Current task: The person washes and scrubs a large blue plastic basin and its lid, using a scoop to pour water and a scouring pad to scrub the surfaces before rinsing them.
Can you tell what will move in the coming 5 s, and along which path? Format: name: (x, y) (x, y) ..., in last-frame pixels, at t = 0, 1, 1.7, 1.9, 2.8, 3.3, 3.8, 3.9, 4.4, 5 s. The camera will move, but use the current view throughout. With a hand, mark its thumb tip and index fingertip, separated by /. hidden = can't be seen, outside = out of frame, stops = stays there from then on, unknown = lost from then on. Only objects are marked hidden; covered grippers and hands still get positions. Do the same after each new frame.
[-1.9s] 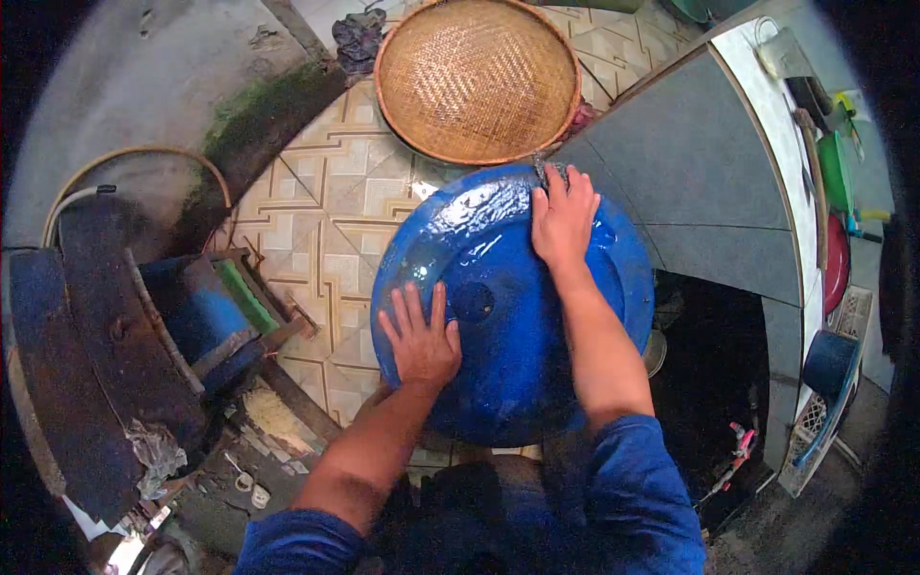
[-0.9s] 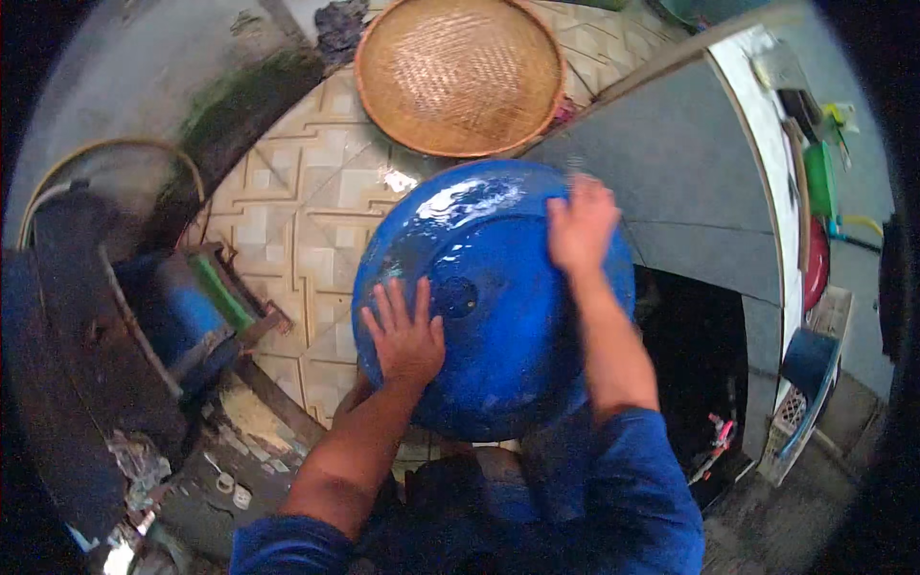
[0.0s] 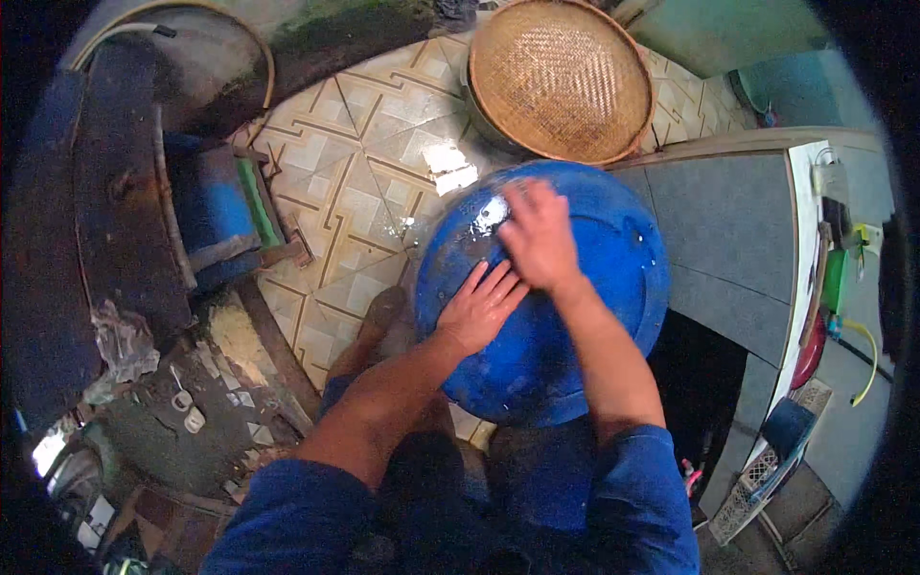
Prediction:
large blue plastic basin: (542, 292) (544, 291) (549, 289) (549, 287) (564, 295) (566, 294) (552, 296) (543, 294) (547, 292) (542, 287)
steel wool scouring pad: (520, 187) (515, 176) (513, 172) (449, 225) (540, 369) (481, 327) (626, 307) (589, 270) (634, 295) (593, 265)
left hand: (508, 313)/(524, 285) (514, 360)/(521, 326) (519, 360)/(529, 326) (521, 356)/(530, 324) (518, 234)/(539, 207) (511, 226)/(525, 197) (474, 250)/(482, 209) (459, 260)/(464, 220) (449, 264)/(451, 225) (446, 266)/(450, 226)
right hand: (507, 230)/(518, 189) (479, 215)/(495, 183) (478, 216)/(491, 189) (437, 274)/(446, 243) (504, 391)/(531, 364) (458, 360)/(489, 324) (585, 310)/(623, 307) (541, 288)/(580, 272) (585, 309)/(623, 297) (542, 291)/(582, 270)

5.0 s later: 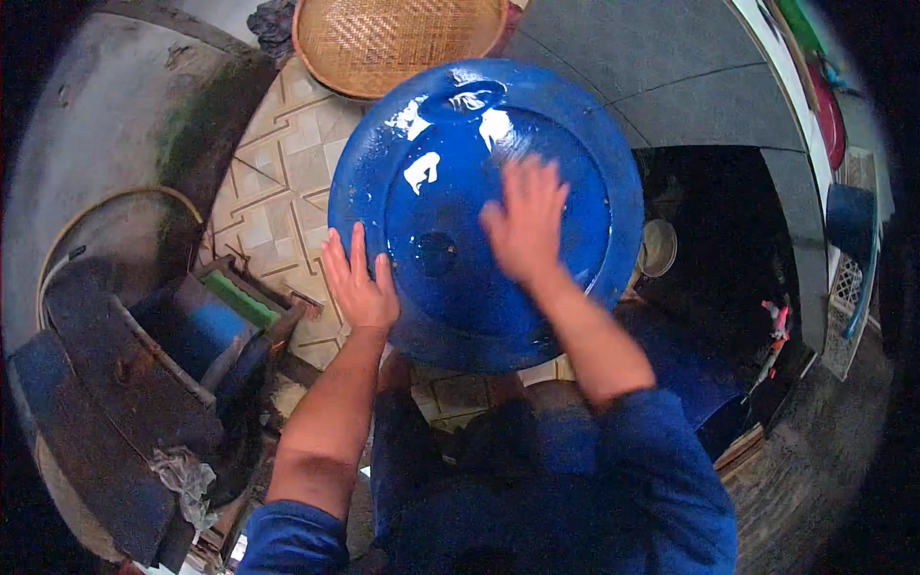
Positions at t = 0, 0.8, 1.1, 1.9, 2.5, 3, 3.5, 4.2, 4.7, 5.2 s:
steel wool scouring pad: (520, 160) (463, 156) (387, 159) (459, 59) (486, 59) (638, 267) (642, 223) (451, 248) (518, 321) (612, 237)
left hand: (382, 257)/(358, 223) (377, 258)/(352, 225) (375, 261)/(339, 232) stops
right hand: (487, 219)/(513, 172) (440, 237)/(448, 185) (389, 206)/(379, 157) (437, 78)/(456, 73) (471, 75)/(487, 66) (620, 269)/(640, 263) (622, 224)/(641, 213) (449, 301)/(462, 241) (511, 350)/(537, 306) (581, 255)/(614, 232)

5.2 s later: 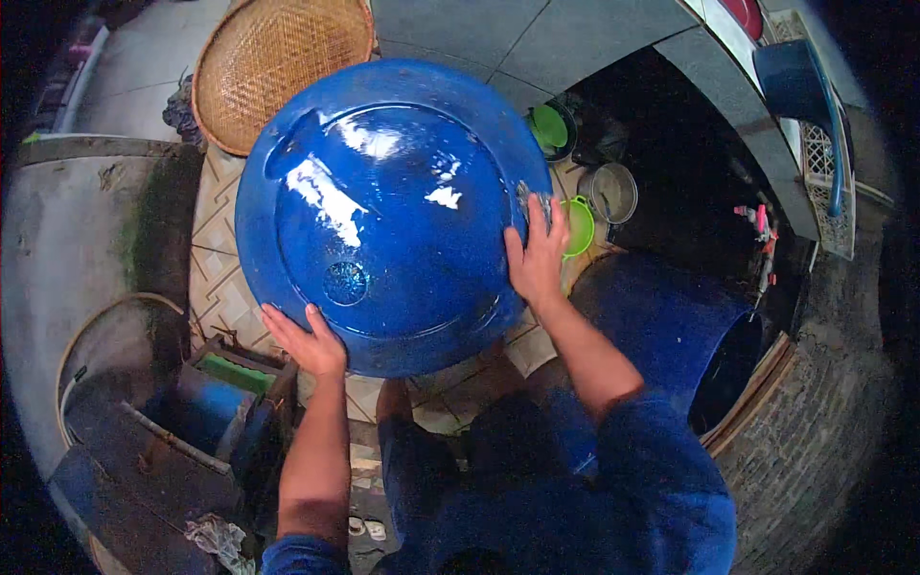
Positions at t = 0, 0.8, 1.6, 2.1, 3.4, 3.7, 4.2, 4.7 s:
large blue plastic basin: (392, 217) (344, 220) hidden hidden hidden (339, 219) hidden hidden
steel wool scouring pad: (533, 203) (450, 288) (466, 142) (467, 149) (420, 144) (389, 102) (394, 98) (381, 89)
left hand: (308, 306)/(264, 307) (380, 283)/(331, 264) unknown
right hand: (508, 233)/(534, 196) (435, 314)/(450, 271) (450, 185)/(475, 145) (451, 191)/(479, 150) (401, 189)/(420, 132) (377, 147)/(395, 94) (381, 148)/(398, 95) (366, 140)/(387, 86)

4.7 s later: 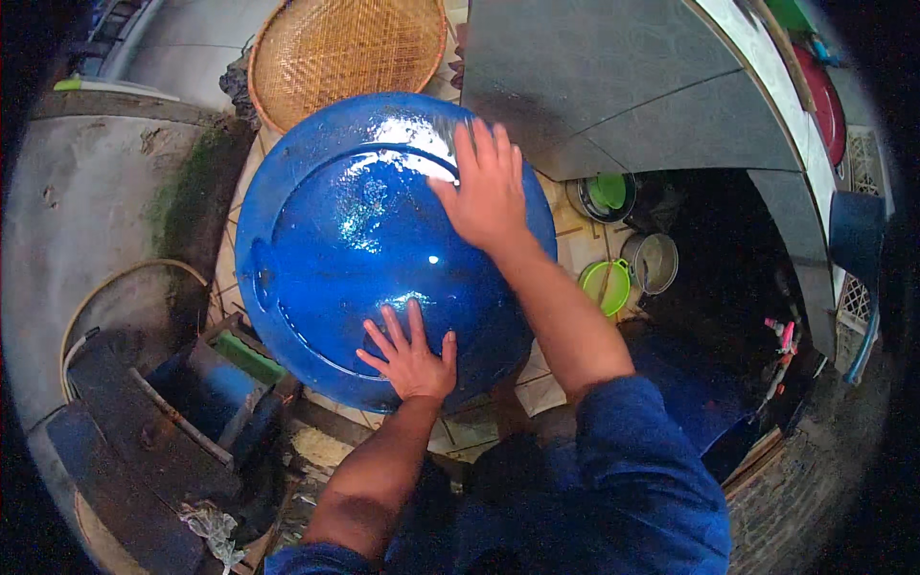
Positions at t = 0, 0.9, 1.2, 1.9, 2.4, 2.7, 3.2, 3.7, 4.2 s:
large blue plastic basin: hidden (381, 256) (385, 257) (392, 253) (393, 256) (399, 256) (443, 249) (438, 246) (437, 245)
steel wool scouring pad: (464, 135) (449, 92) (384, 81) (488, 148) (558, 205) (516, 356) (581, 200) (528, 310) (486, 338)
right hand: (438, 187)/(470, 133) (432, 104)/(458, 101) (352, 95)/(392, 84) (284, 152)/(297, 135) (543, 231)/(559, 210) (491, 362)/(529, 342) (555, 231)/(581, 198) (506, 331)/(533, 302) (481, 360)/(493, 321)

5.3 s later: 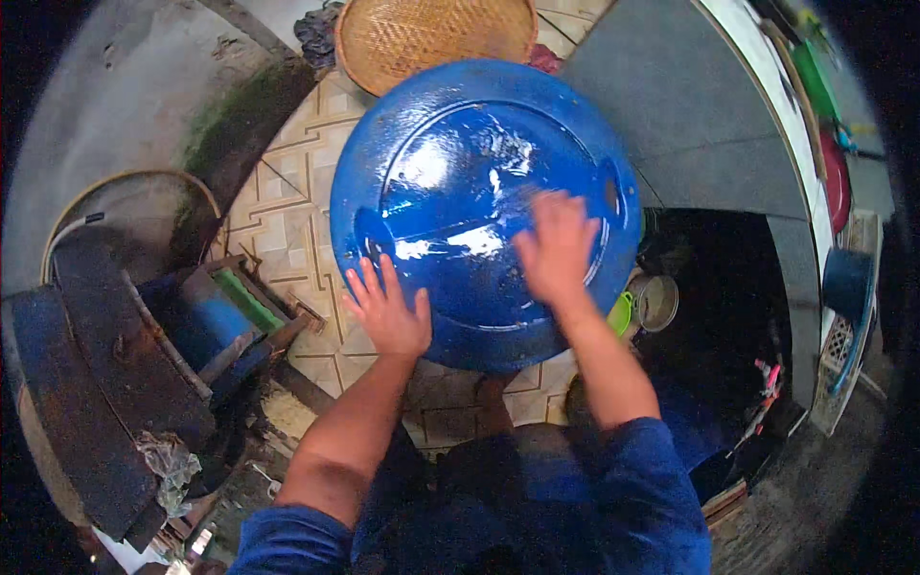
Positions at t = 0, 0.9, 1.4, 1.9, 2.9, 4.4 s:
steel wool scouring pad: (538, 201) (485, 139) (553, 73) (492, 130) (363, 273) (488, 241)
left hand: (423, 291)/(383, 255) (432, 296)/(393, 258) (441, 297)/(400, 260) (444, 299)/(403, 262) (429, 328)/(372, 298) (398, 276)/(372, 242)
right hand: (520, 239)/(546, 197) (475, 189)/(485, 144) (529, 87)/(549, 70) (335, 210)/(349, 200) (362, 266)/(364, 261) (474, 298)/(488, 246)

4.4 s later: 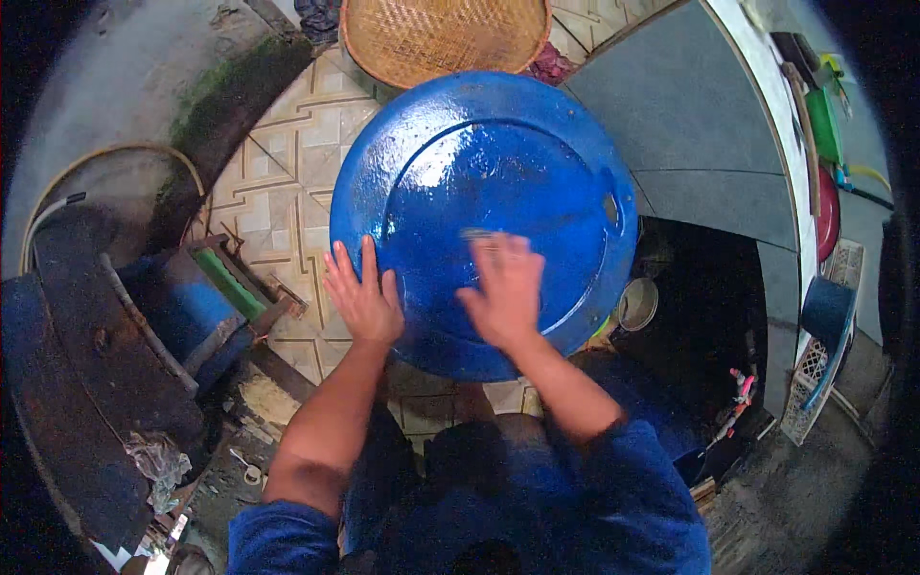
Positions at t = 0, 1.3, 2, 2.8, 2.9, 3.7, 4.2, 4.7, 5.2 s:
steel wool scouring pad: (484, 239) (592, 323) (491, 352) (478, 330) (503, 308) (581, 161) (774, 222) (810, 292) (810, 292)
blue plastic water scoop: (827, 313) (827, 313) (827, 313) (797, 329) (751, 324) (784, 309) (713, 478) (662, 502) (631, 451)
left hand: (391, 270)/(366, 235) (381, 266)/(358, 234) (501, 336)/(511, 325) (495, 287)/(492, 299) (519, 266)/(512, 279) (603, 191)/(576, 146) (774, 250)/(762, 201) (759, 252)/(765, 204) (533, 327)/(546, 269)
right hand: (468, 295)/(486, 244) (588, 317)/(587, 328) (633, 391)/(664, 359) (755, 364)/(746, 368) (711, 367)/(705, 369) (700, 399)/(722, 380) (659, 502)/(670, 494) (624, 511)/(627, 510) (615, 461)/(610, 461)

